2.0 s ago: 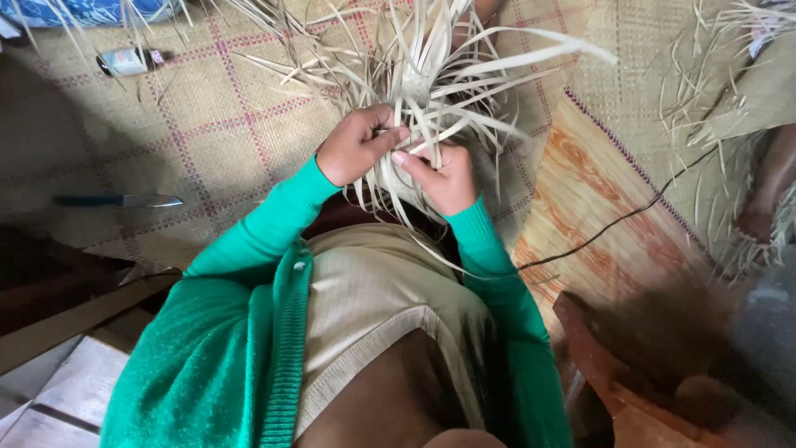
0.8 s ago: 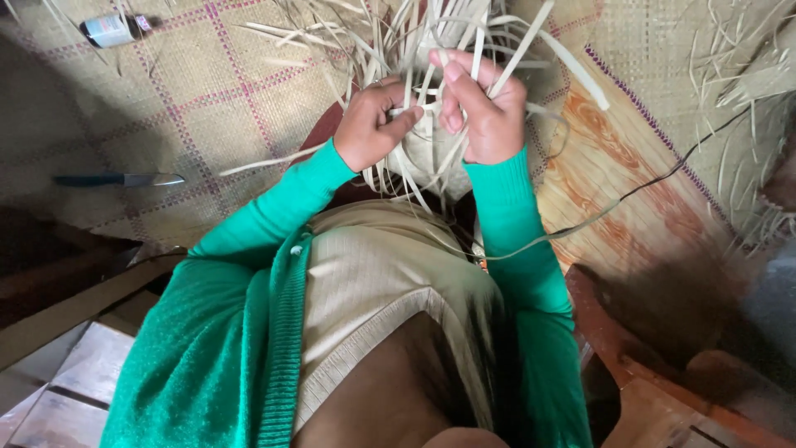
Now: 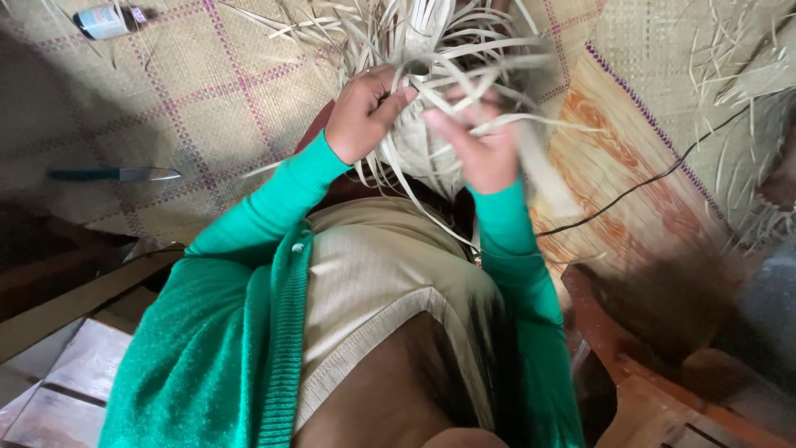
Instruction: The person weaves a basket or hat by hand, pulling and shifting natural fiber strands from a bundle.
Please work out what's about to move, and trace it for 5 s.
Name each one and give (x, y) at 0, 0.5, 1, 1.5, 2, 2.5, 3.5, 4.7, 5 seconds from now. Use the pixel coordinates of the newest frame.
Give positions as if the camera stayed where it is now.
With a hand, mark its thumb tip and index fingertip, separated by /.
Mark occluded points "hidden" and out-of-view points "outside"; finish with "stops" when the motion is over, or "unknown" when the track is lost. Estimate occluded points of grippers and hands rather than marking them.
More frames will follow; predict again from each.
partly woven straw basket with loose strands: (423, 100) (428, 100) (438, 104) (438, 100) (436, 100) (433, 101) (440, 98) (427, 100) (433, 97)
left hand: (409, 94)/(404, 99) (414, 98)/(407, 101) (421, 109)/(416, 105) (414, 83)/(413, 97) (419, 100)/(412, 101) (422, 103)/(413, 85) (424, 67)/(395, 109) (370, 108)/(382, 103) (401, 110)/(389, 109)
right hand: (431, 123)/(436, 107) (438, 109)/(433, 107) (475, 74)/(469, 51) (552, 74)/outside (458, 101)/(468, 90) (452, 101)/(440, 98) (470, 74)/(460, 44) (431, 88)/(429, 86) (433, 86)/(431, 86)

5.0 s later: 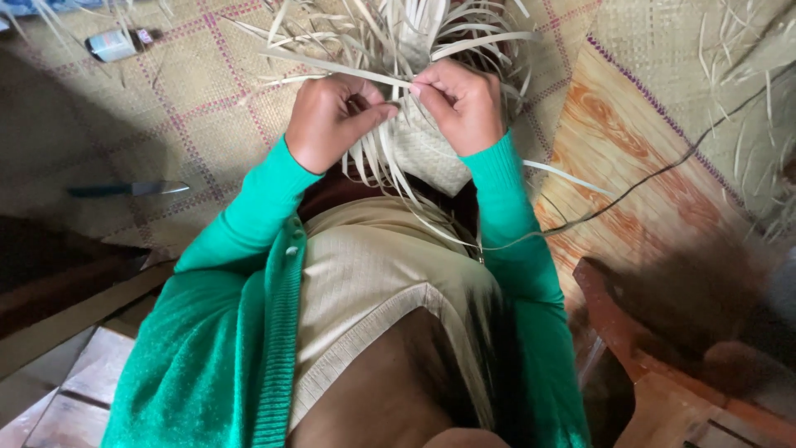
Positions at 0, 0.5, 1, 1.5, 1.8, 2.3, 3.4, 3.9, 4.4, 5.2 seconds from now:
partly woven straw basket with loose strands: (420, 100) (423, 99) (411, 100) (414, 93) (413, 91) (408, 88) (604, 50) (450, 80) (429, 77) (433, 64)
left hand: (389, 113)/(378, 113) (392, 111)/(388, 112) (390, 88)/(376, 70) (384, 94)/(373, 98) (381, 87)/(368, 97) (387, 71)/(350, 95) (544, 10)/(537, 13) (416, 88)/(405, 81) (397, 115)/(404, 105) (396, 102)/(397, 96)
right hand: (420, 89)/(418, 89) (418, 98)/(417, 97) (404, 94)/(406, 93) (407, 151)/(425, 115) (428, 138)/(440, 95) (407, 159)/(417, 129) (455, 85)/(489, 42) (364, 204)/(349, 176) (432, 156)/(471, 114) (478, 192)/(492, 151)

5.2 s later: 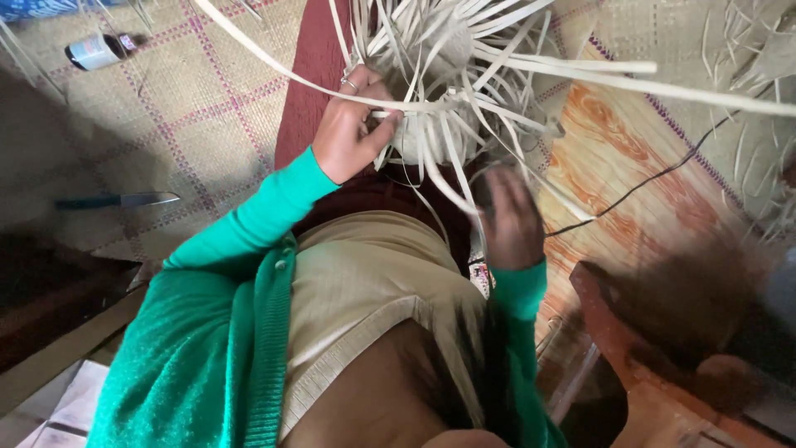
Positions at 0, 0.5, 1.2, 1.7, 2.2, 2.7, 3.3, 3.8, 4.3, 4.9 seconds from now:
left hand: (392, 121)/(394, 115) (401, 126)/(404, 118) (400, 126)/(400, 122) (384, 112)/(402, 111) (397, 117)/(392, 120) (399, 120)/(400, 115) (401, 130)/(402, 122) stops
right hand: (475, 208)/(489, 168) (528, 163)/(516, 154) (451, 82)/(446, 80) (402, 148)/(402, 143) (478, 132)/(477, 127) (417, 140)/(412, 135) (447, 114)/(446, 88) (428, 109)/(435, 102) (402, 177)/(400, 168) (426, 140)/(422, 136)

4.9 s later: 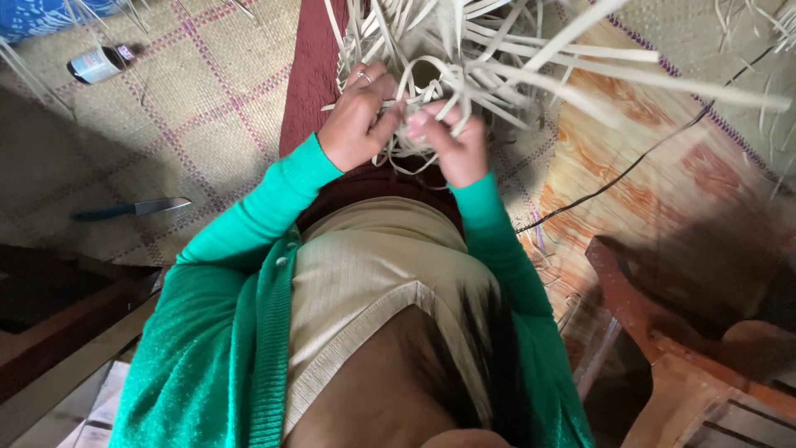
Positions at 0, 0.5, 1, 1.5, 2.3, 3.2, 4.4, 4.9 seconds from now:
left hand: (397, 110)/(399, 102) (406, 113)/(400, 109) (405, 107)/(396, 105) (406, 110)/(409, 98) (410, 97)/(400, 100) (408, 104)/(394, 110) (399, 98)/(396, 95) (417, 86)/(378, 115)
right hand: (421, 120)/(417, 116) (460, 94)/(464, 62) (434, 88)/(434, 74) (421, 99)/(423, 90) (422, 136)/(432, 110) (436, 132)/(433, 131) (784, 190)/(741, 200) (460, 195)/(457, 185)

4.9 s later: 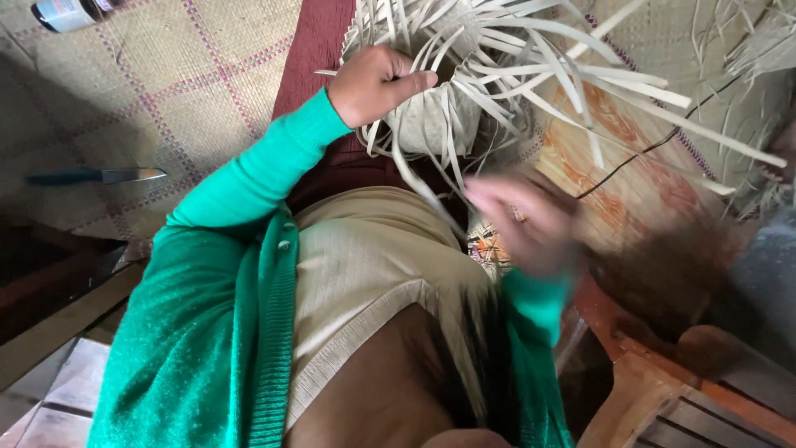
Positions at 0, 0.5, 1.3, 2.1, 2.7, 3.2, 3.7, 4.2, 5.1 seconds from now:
left hand: (428, 79)/(385, 104) (424, 72)/(384, 104) (427, 64)/(421, 39) (436, 76)/(437, 75) (451, 97)/(454, 75) (474, 105)/(471, 113) (456, 53)/(463, 52) (469, 84)/(461, 83) (461, 87)/(457, 86)
right hand: (472, 194)/(472, 183) (426, 104)/(425, 96) (489, 109)/(485, 89) (535, 114)/(533, 95) (496, 133)/(494, 116) (485, 144)/(511, 122) (498, 130)/(509, 96) (488, 115)/(486, 91) (485, 93)/(485, 92)

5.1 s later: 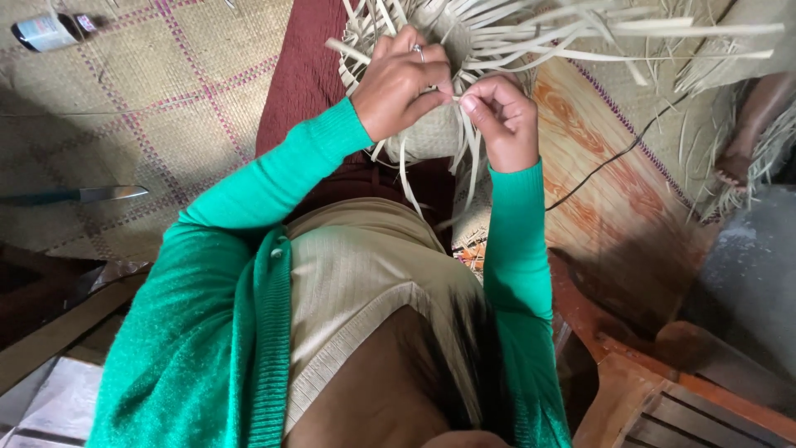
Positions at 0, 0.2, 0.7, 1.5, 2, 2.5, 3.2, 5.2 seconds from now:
partly woven straw basket with loose strands: (425, 77) (428, 77) (431, 75) (431, 75) (428, 68) (432, 76) (426, 73) (402, 75)
left hand: (444, 98)/(441, 97) (450, 99)/(443, 100) (429, 86)/(433, 82) (430, 82)/(432, 77) (420, 64)/(418, 67) (419, 71)/(417, 74) (432, 85)/(415, 78) unknown
right hand: (467, 104)/(467, 103) (463, 109)/(465, 108) (464, 101)/(461, 96) (488, 111)/(486, 102) (605, 242)/(599, 232) (428, 154)/(457, 123) (468, 243)/(462, 225) (422, 86)/(423, 81)

